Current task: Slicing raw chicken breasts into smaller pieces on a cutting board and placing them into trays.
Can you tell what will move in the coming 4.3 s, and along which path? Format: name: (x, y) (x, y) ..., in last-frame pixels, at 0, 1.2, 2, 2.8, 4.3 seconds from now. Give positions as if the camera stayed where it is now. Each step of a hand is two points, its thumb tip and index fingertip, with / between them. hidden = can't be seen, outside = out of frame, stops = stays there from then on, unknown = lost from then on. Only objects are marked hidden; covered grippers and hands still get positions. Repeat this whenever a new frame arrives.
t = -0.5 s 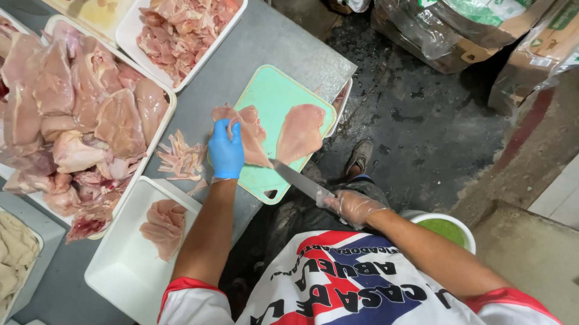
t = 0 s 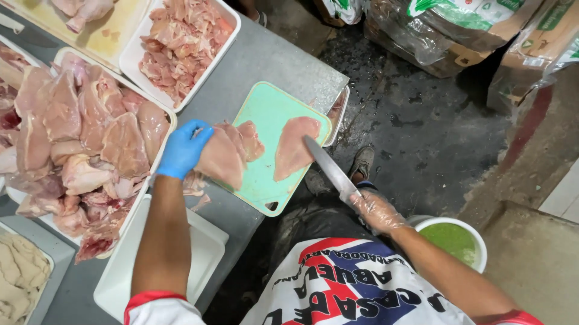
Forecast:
large kitchen knife: (335, 173) (322, 151) (324, 166) (312, 179) (322, 214)
thin raw chicken fillet: (220, 158) (232, 148) stops
left hand: (211, 130)/(206, 128) (315, 157)/(311, 131) (314, 158)/(313, 132) (312, 156)/(312, 130) (245, 134)/(241, 129)
right hand: (350, 195)/(353, 206) (334, 167)/(334, 179) (331, 174)/(337, 182) (316, 183)/(323, 194) (343, 222)/(359, 226)

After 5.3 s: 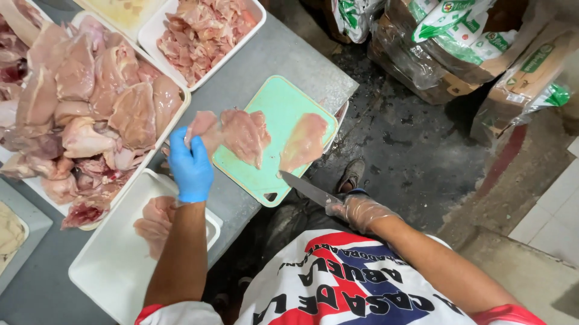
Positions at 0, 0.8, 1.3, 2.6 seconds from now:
large kitchen knife: (313, 191) (351, 193) (357, 190) (407, 122)
raw chicken breast: (304, 142) (304, 142) (304, 142) (320, 148)
thin raw chicken fillet: (242, 137) (253, 144) (255, 148) hidden
left hand: (196, 139)/(195, 133) (245, 133)/(240, 119) (254, 133)/(261, 122) (321, 135)/(323, 134)
right hand: (325, 207)/(342, 215) (365, 215)/(375, 217) (371, 212)/(377, 218) (429, 139)/(436, 146)

